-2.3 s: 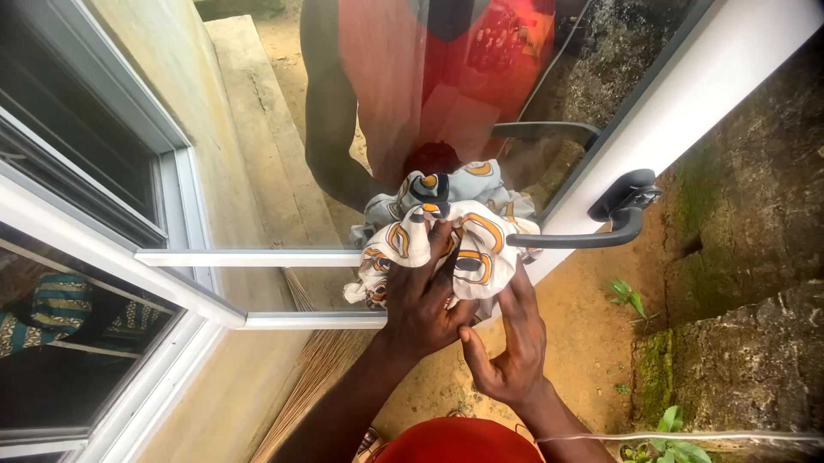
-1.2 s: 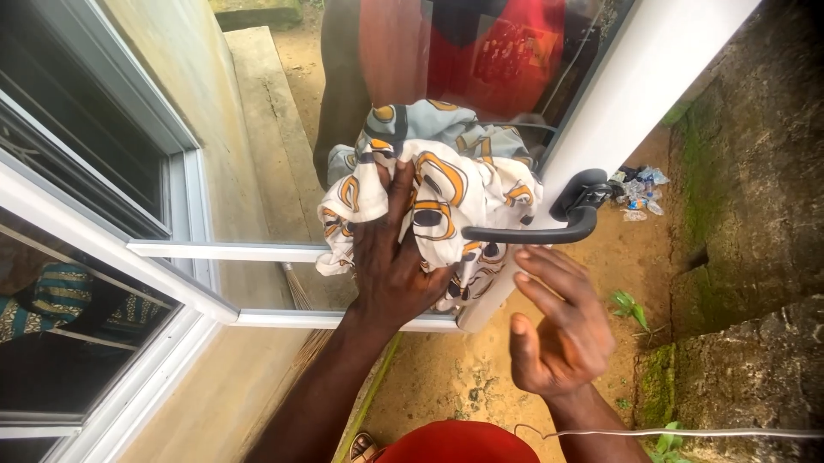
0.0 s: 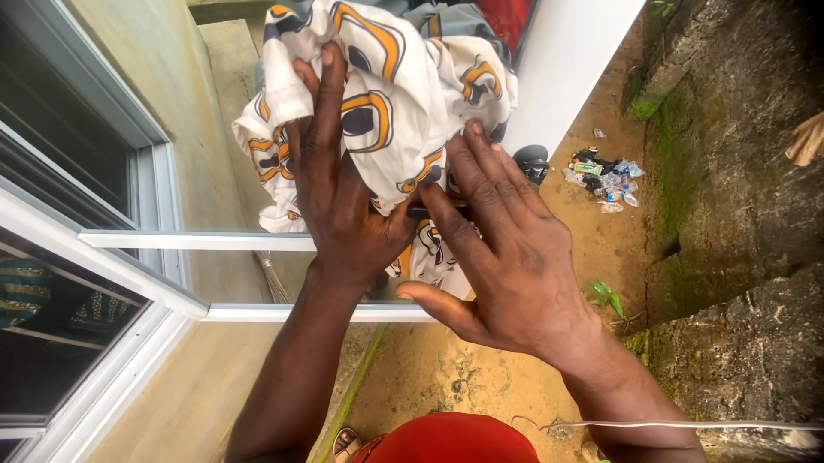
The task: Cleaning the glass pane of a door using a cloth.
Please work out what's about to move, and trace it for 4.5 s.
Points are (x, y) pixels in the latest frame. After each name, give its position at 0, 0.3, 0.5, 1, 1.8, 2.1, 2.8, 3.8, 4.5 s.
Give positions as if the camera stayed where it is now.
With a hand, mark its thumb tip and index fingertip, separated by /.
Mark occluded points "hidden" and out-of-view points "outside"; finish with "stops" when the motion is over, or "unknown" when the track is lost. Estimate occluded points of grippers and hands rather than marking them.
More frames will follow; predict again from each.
white cloth with orange and dark pattern: (380, 122) (370, 105) (369, 98) (355, 89) (295, 77) (285, 76) (249, 65) (163, 53) (94, 49)
left hand: (432, 165)/(383, 111) (419, 162)/(370, 135) (424, 160)/(369, 105) (409, 153)/(341, 76) (351, 156)/(269, 57) (343, 155)/(258, 47) (317, 142)/(219, 30) (273, 139)/(154, 22) (217, 135)/(46, 28)
right hand: (399, 293)/(431, 188) (387, 303)/(417, 179) (380, 294)/(416, 165) (366, 286)/(384, 147) (341, 247)/(347, 135) (337, 243)/(339, 129) (332, 246)/(313, 132) (277, 259)/(244, 124) (228, 254)/(177, 119)

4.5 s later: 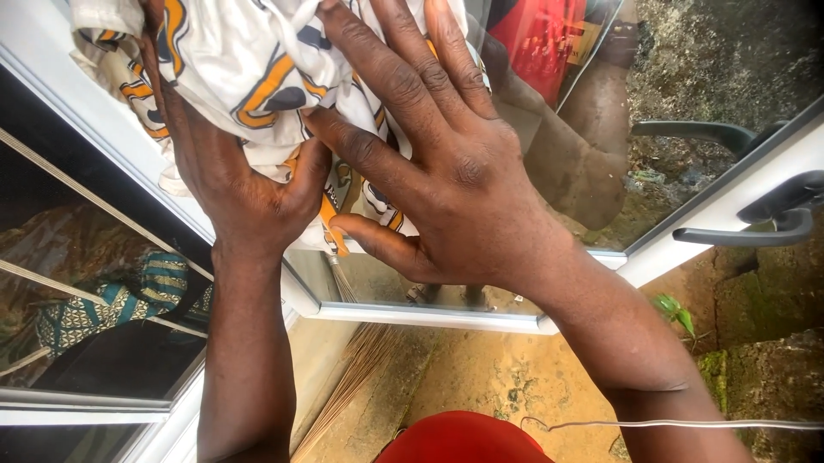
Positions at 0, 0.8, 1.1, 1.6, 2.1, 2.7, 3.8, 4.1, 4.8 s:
white cloth with orange and dark pattern: (257, 75) (232, 78) (234, 86) (240, 112) (259, 156) (282, 205) (328, 240) (349, 243) (407, 248)
left hand: (317, 138)/(223, 61) (307, 135)/(218, 71) (298, 140)/(216, 89) (300, 171)/(228, 133) (304, 204)/(246, 172) (321, 236)/(281, 209) (357, 257)/(331, 233) (377, 264)/(354, 233) (431, 279)/(390, 233)
right hand: (337, 221)/(312, 121) (316, 223)/(284, 122) (313, 226)/(277, 127) (308, 257)/(286, 173) (322, 278)/(299, 207) (342, 301)/(323, 245) (374, 313)/(360, 260) (391, 313)/(382, 268) (441, 319)/(443, 278)

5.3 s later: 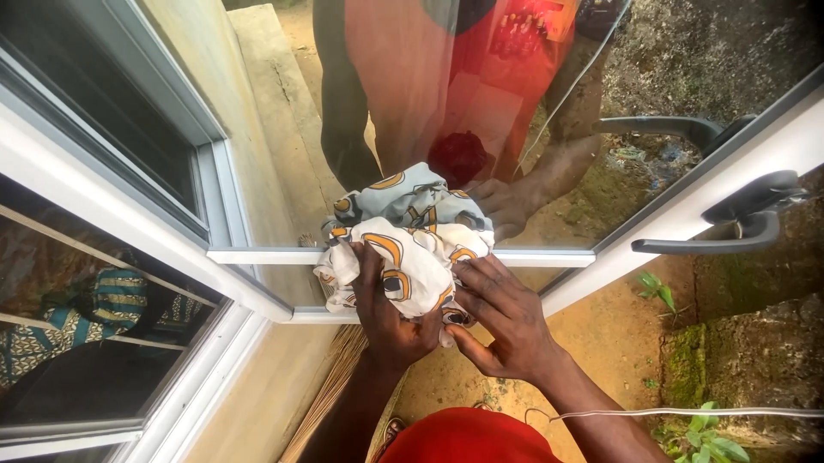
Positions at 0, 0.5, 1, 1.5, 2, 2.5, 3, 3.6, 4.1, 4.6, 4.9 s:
white cloth with orange and dark pattern: (406, 264) (414, 267) (429, 265) (448, 272) (467, 268) (470, 268) (462, 252) (446, 214) (438, 162) (434, 120) (431, 105)
left hand: (434, 296)/(387, 254) (441, 295)/(398, 257) (449, 296)/(414, 257) (473, 302)/(435, 264) (489, 300)/(461, 263) (499, 295)/(466, 262) (500, 275)/(453, 243) (497, 234)/(450, 199) (496, 213)/(446, 169) (501, 143)/(429, 131) (487, 162)/(420, 122)
right hand: (450, 328)/(453, 294) (456, 329)/(461, 294) (469, 325)/(474, 294) (489, 329)/(495, 301) (507, 328)/(514, 295) (515, 334)/(524, 295) (499, 337)/(510, 299) (569, 346)/(564, 308) (513, 301)/(527, 241) (468, 327)/(489, 236) (440, 320)/(469, 194)

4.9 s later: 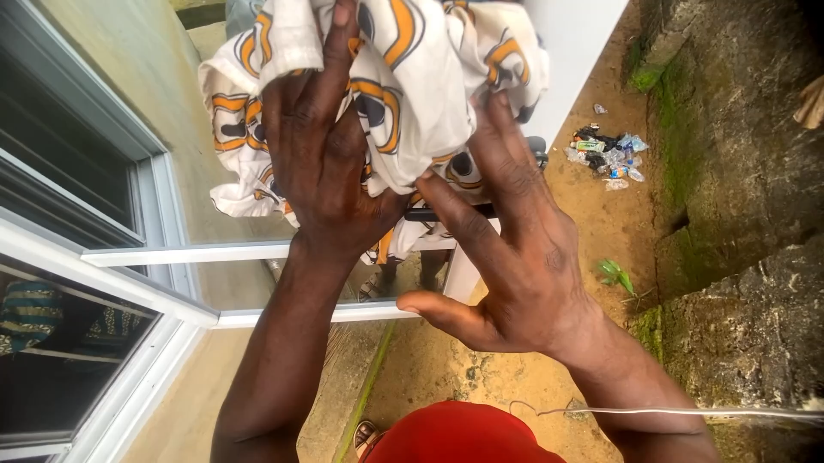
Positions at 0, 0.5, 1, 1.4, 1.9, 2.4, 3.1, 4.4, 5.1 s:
white cloth with orange and dark pattern: (384, 90) (353, 85) (310, 91) (241, 79) (155, 71) (88, 76) (131, 109) (247, 233) (315, 262)
left hand: (440, 147)/(373, 106) (399, 148)/(333, 80) (358, 143)/(279, 64) (297, 138)/(187, 54) (218, 124)/(58, 37) (161, 115)/outside (214, 160)/(94, 121) (293, 263)/(248, 240) (361, 287)/(326, 262)
right hand: (399, 301)/(422, 176) (383, 280)/(398, 132) (330, 282)/(344, 128) (273, 271)/(268, 125) (236, 247)/(194, 112) (177, 223)/(103, 97) (207, 230)/(144, 154) (279, 306)/(257, 267) (357, 325)/(340, 290)

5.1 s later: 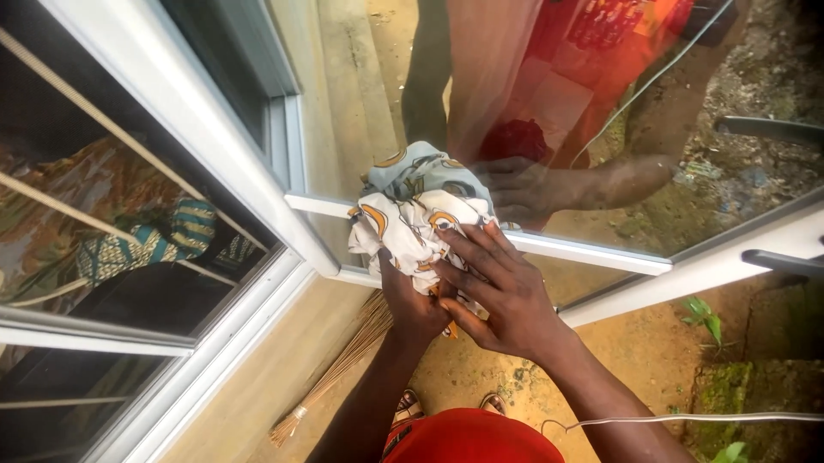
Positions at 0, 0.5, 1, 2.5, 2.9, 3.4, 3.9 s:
white cloth with orange and dark pattern: (415, 235) (467, 253) (505, 267) (515, 242) (515, 209) (473, 146) (425, 93)
left hand: (451, 269)/(423, 237) (498, 299)/(474, 265) (526, 315)/(501, 276) (545, 279)/(522, 233) (557, 250)/(535, 195) (529, 193)/(471, 127) (490, 130)/(428, 38)
right hand: (444, 304)/(436, 266) (488, 319)/(488, 288) (522, 333)/(525, 299) (541, 351)/(547, 302) (611, 364)/(606, 325) (512, 336)/(520, 277) (469, 293)/(484, 217)

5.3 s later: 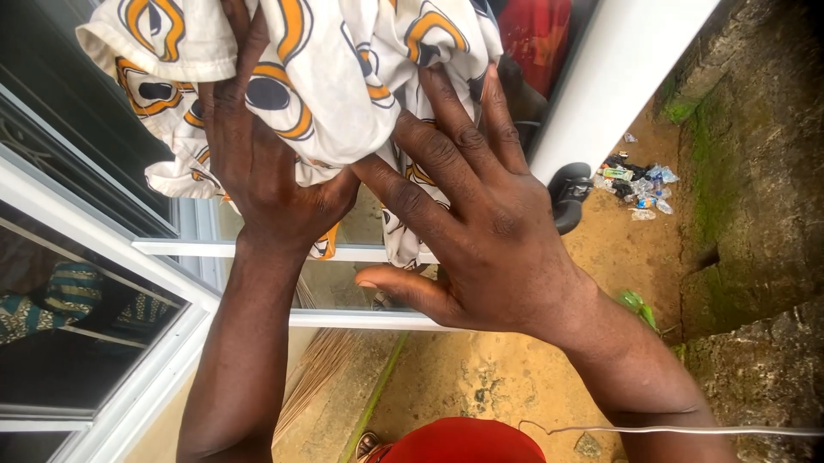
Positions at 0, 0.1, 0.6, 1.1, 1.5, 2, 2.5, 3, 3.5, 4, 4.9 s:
white cloth with orange and dark pattern: (309, 84) (311, 80) (287, 71) (230, 62) (180, 60) (144, 86) (170, 145) (214, 195) (254, 225) (287, 240) (357, 257)
left hand: (373, 135)/(307, 55) (373, 135)/(309, 53) (360, 130)/(286, 43) (316, 117)/(227, 24) (263, 112)/(180, 29) (241, 149)/(157, 89) (243, 193)/(193, 151) (272, 236)/(226, 197) (300, 259)/(267, 225) (325, 271)/(298, 245) (389, 290)/(370, 263)
right hand: (353, 282)/(363, 165) (354, 277)/(362, 162) (338, 272)/(344, 153) (297, 259)/(297, 135) (270, 246)/(239, 126) (256, 240)/(197, 144) (261, 263)/(218, 189) (273, 293)/(251, 229) (302, 305)/(284, 251) (332, 315)/(311, 260) (401, 322)/(392, 283)

